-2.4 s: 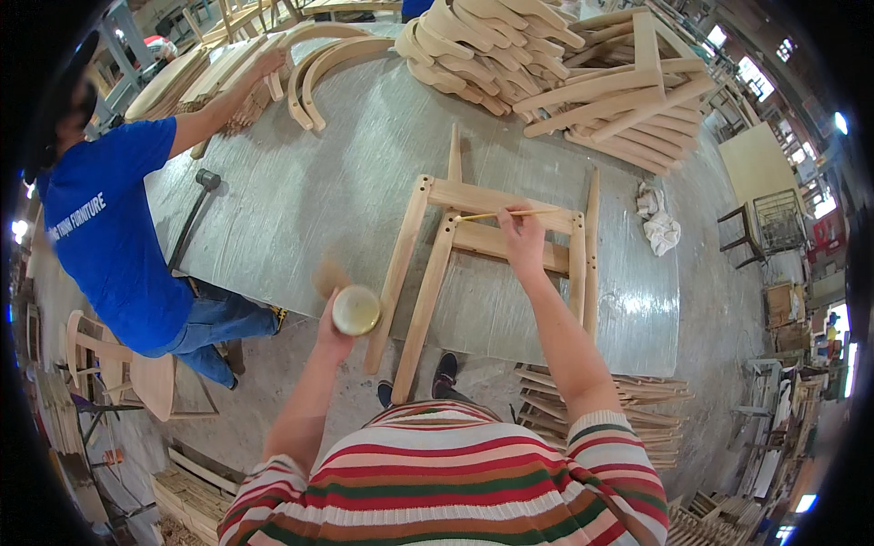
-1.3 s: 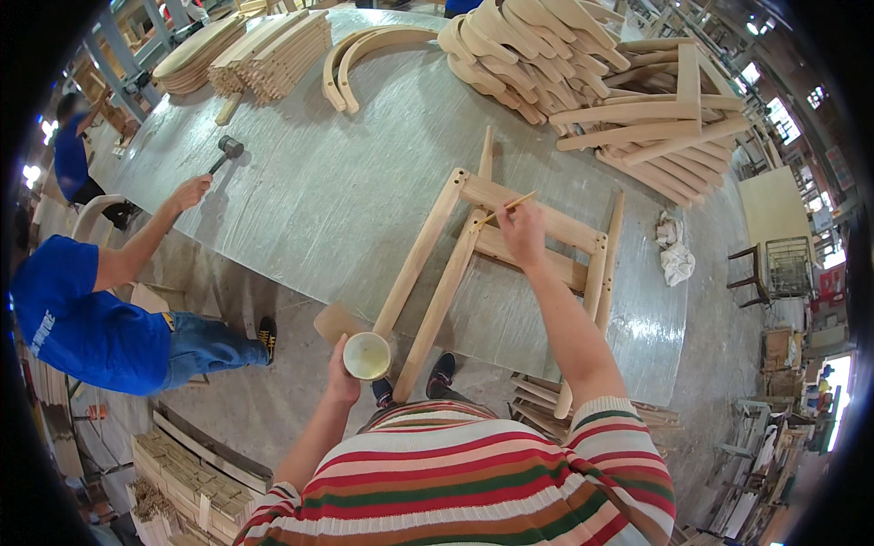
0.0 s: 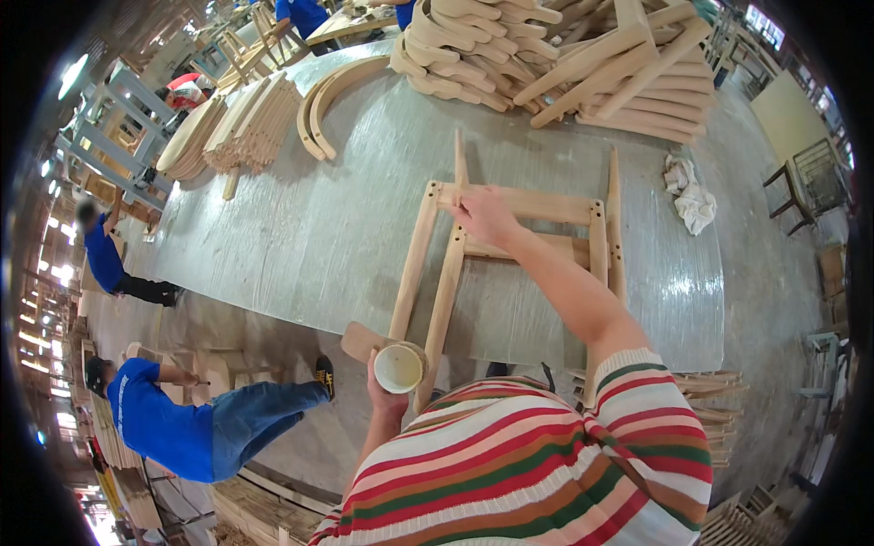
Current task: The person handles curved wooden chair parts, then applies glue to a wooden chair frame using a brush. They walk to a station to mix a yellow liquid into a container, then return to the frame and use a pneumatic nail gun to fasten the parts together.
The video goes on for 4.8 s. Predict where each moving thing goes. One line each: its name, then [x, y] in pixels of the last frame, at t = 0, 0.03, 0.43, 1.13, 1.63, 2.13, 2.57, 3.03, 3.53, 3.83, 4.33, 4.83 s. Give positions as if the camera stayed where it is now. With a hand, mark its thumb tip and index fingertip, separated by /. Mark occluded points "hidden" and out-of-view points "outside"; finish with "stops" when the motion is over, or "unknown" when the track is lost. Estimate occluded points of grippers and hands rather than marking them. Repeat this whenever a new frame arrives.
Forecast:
glue cup with flat brown handle: [395, 364] [394, 365] [393, 368] [391, 359] [378, 383] [387, 329] [522, 242] [588, 228] [605, 226] [637, 230] [656, 235] [575, 224]
thin wooden glue brush: [451, 202] [449, 202] [450, 205] [507, 208] [516, 232] [512, 243] [668, 272] [677, 270] [690, 292] [702, 302] [678, 293] [651, 256]
left hand: [372, 359]/[390, 347] [371, 359]/[390, 346] [370, 362]/[389, 350] [368, 354]/[390, 342] [359, 369]/[380, 365] [367, 324]/[393, 312] [489, 220]/[528, 203] [560, 173]/[602, 178] [583, 172]/[617, 156] [616, 183]/[643, 156] [651, 223]/[641, 163] [543, 196]/[572, 196]
right hand: [451, 208]/[463, 214] [451, 208]/[462, 214] [447, 214]/[456, 219] [501, 203]/[500, 206] [512, 226]/[510, 229] [513, 235]/[513, 238] [666, 265]/[663, 262] [670, 277]/[666, 271] [681, 292]/[679, 283] [700, 302]/[698, 294] [688, 286]/[676, 288] [663, 255]/[660, 258]

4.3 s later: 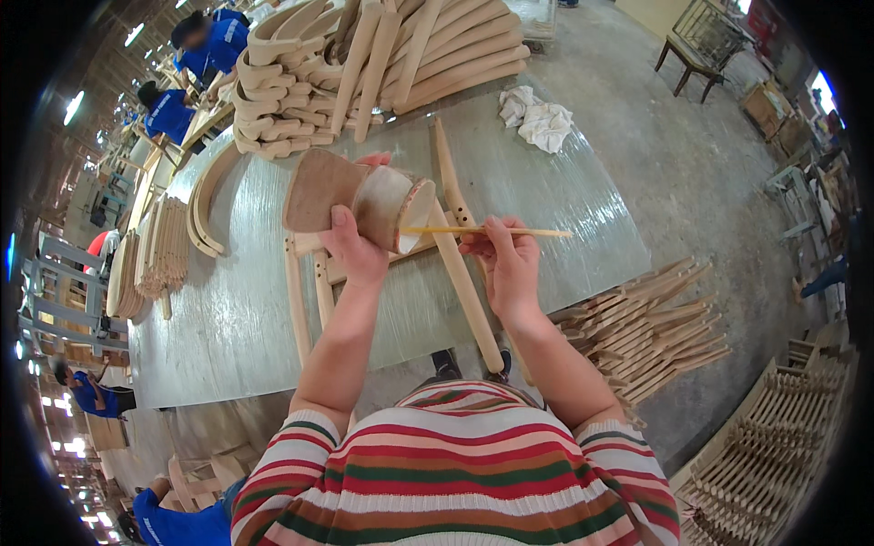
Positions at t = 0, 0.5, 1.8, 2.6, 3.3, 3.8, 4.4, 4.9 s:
glue cup with flat brown handle: [377, 206] [387, 218] [409, 307] [405, 312] [404, 313] [356, 255] [343, 225] [329, 221]
thin wooden glue brush: [488, 231] [463, 209] [443, 156] [431, 154] [429, 164] [431, 170] [434, 214] [449, 220]
left hand: [333, 209]/[341, 154] [346, 212]/[378, 195] [378, 292]/[409, 288] [374, 295]/[406, 291] [373, 295]/[406, 293] [323, 238]/[345, 227] [301, 189]/[342, 173] [281, 194]/[325, 166]
right hand: [494, 219]/[484, 227] [474, 200]/[474, 205] [432, 158]/[444, 158] [420, 160]/[431, 159] [420, 169]/[428, 167] [424, 177]/[426, 175] [426, 221]/[420, 221] [436, 226]/[430, 225]

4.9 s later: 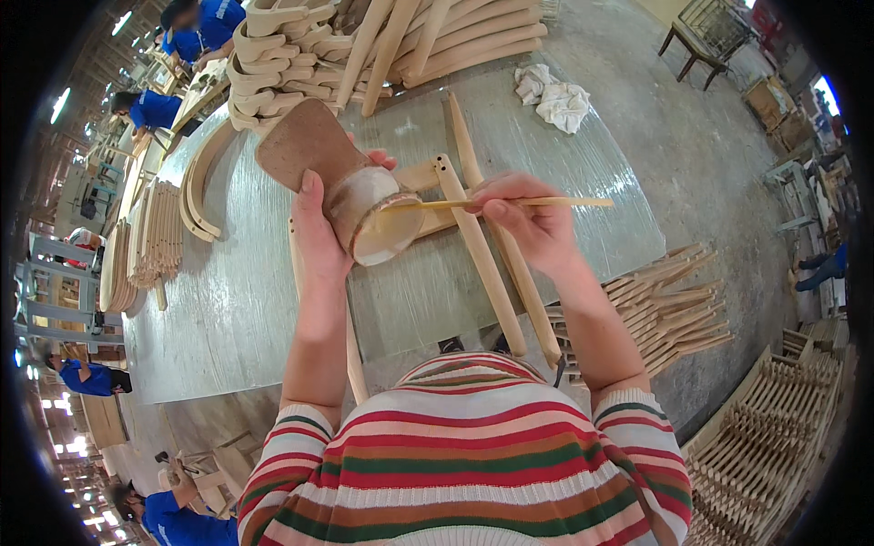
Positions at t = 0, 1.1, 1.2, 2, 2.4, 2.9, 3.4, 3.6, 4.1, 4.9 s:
glue cup with flat brown handle: [358, 202] [304, 190] [302, 189] [287, 189] [274, 188] [347, 174] [423, 195] [451, 194] [441, 252] [430, 280]
thin wooden glue brush: [497, 203] [522, 213] [512, 208] [481, 205] [475, 200] [464, 200] [499, 193] [515, 193] [515, 167] [498, 171]
left hand: [304, 170]/[351, 139] [220, 194]/[269, 109] [215, 194]/[266, 108] [210, 209]/[262, 107] [198, 217]/[222, 106] [303, 182]/[306, 135] [381, 187]/[410, 174] [407, 185]/[439, 177] [405, 239]/[435, 233] [395, 267]/[426, 259]
right hand: [484, 210]/[476, 208] [480, 211]/[477, 205] [477, 209]/[475, 202] [468, 208]/[456, 199] [472, 203]/[465, 193] [474, 185]/[465, 199] [509, 187]/[511, 185] [526, 185]/[526, 188] [506, 167]/[515, 167] [490, 174]/[499, 171]

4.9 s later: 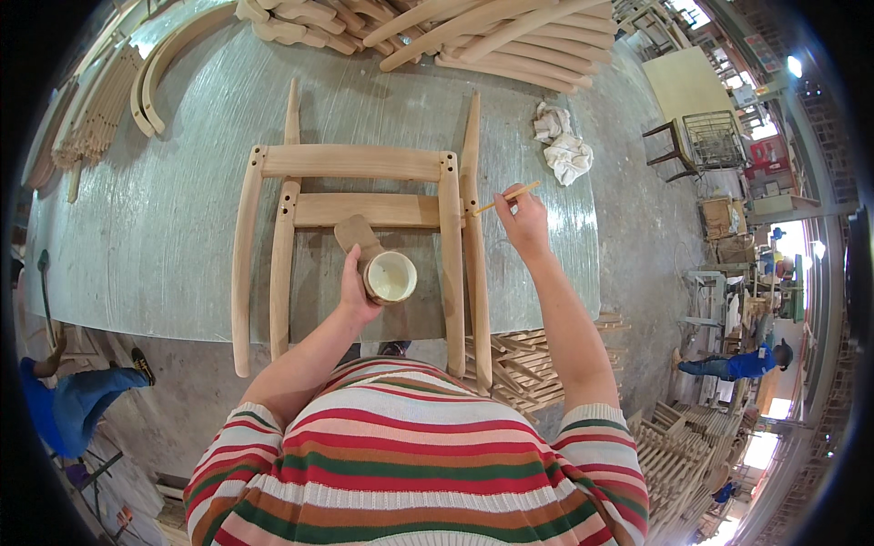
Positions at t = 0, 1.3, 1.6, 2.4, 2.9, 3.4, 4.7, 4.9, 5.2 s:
glue cup with flat brown handle: [385, 272] [373, 284] [375, 288] [399, 207] [426, 191] [431, 200] [368, 229] [349, 250] [344, 261]
thin wooden glue brush: [505, 198] [514, 196] [502, 197] [535, 243] [546, 286] [544, 273] [500, 180] stops
left hand: [354, 246]/[387, 248] [346, 256]/[385, 263] [348, 259]/[384, 264] [374, 167]/[397, 161] [375, 152]/[418, 95] [357, 180]/[425, 79] [337, 206]/[366, 205] [318, 227]/[348, 225] [315, 241]/[348, 237]
right hand: [497, 197]/[506, 198] [504, 192]/[507, 196] [491, 199]/[495, 201] [526, 240]/[527, 238] [541, 276]/[539, 274] [547, 273]/[546, 268] [503, 173]/[503, 177] stops

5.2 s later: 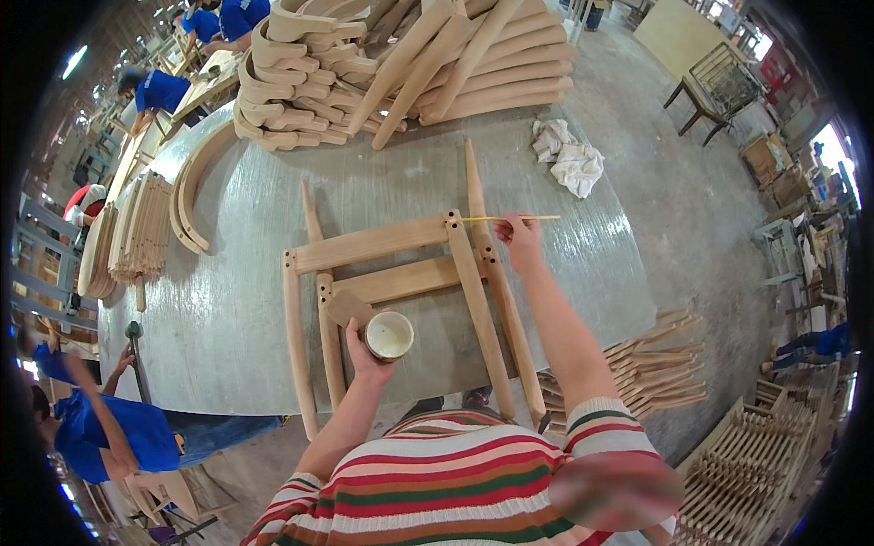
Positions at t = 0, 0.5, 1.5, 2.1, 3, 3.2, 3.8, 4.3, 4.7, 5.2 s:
glue cup with flat brown handle: [384, 332] [389, 341] [399, 337] [429, 287] [419, 362] [420, 389] [402, 487] [487, 488] [529, 514] [685, 498]
thin wooden glue brush: [508, 218] [485, 204] [509, 196] [528, 265] [583, 387] [612, 231] [586, 179] hidden hidden hidden
left hand: [353, 320]/[384, 310] [358, 327]/[381, 317] [366, 322]/[397, 315] [399, 258]/[418, 254] [407, 323]/[424, 329] [401, 360]/[427, 367] [371, 478]/[391, 463] [474, 476]/[497, 463] [534, 501]/[547, 496] [692, 484]/[696, 489]
right hand: [507, 211]/[511, 214] [472, 209]/[478, 207] [499, 196]/[502, 196] [522, 268]/[526, 270] [602, 398]/[591, 394] [613, 275]/[606, 246] [573, 227]/[583, 194] [643, 445]/[659, 434] [642, 512]/[649, 501] [674, 529]/[679, 522]

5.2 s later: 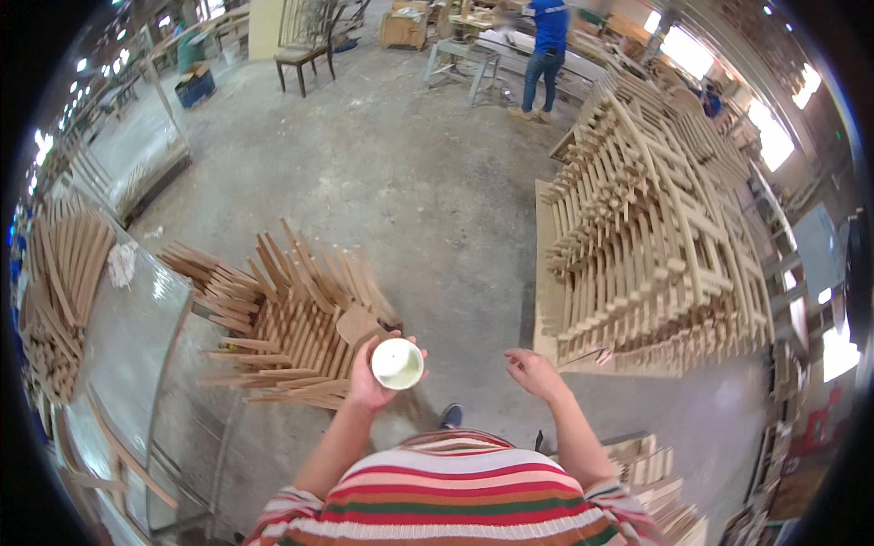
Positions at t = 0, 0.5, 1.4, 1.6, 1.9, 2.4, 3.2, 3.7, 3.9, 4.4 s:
glue cup with flat brown handle: [391, 358] [376, 234] [376, 74] [357, 67] [362, 41] [376, 23] [374, 9] [354, 8] [352, 4] outside
left hand: [371, 340]/[396, 334] [363, 220]/[383, 217] [368, 68]/[378, 69] [348, 63]/[356, 64] [355, 37]/[362, 39] [371, 20]/[377, 22] [371, 7]/[374, 9] [351, 7]/[353, 8] [350, 2]/[353, 4] outside
right hand: [507, 373]/[504, 360] [483, 213]/[477, 208] [469, 80]/[470, 81] [435, 63]/[435, 63] [439, 99]/[441, 102] [422, 44]/[423, 45] [412, 40]/[413, 42] [393, 11]/[393, 12] [389, 20]/[389, 22] [384, 15]/[384, 17]

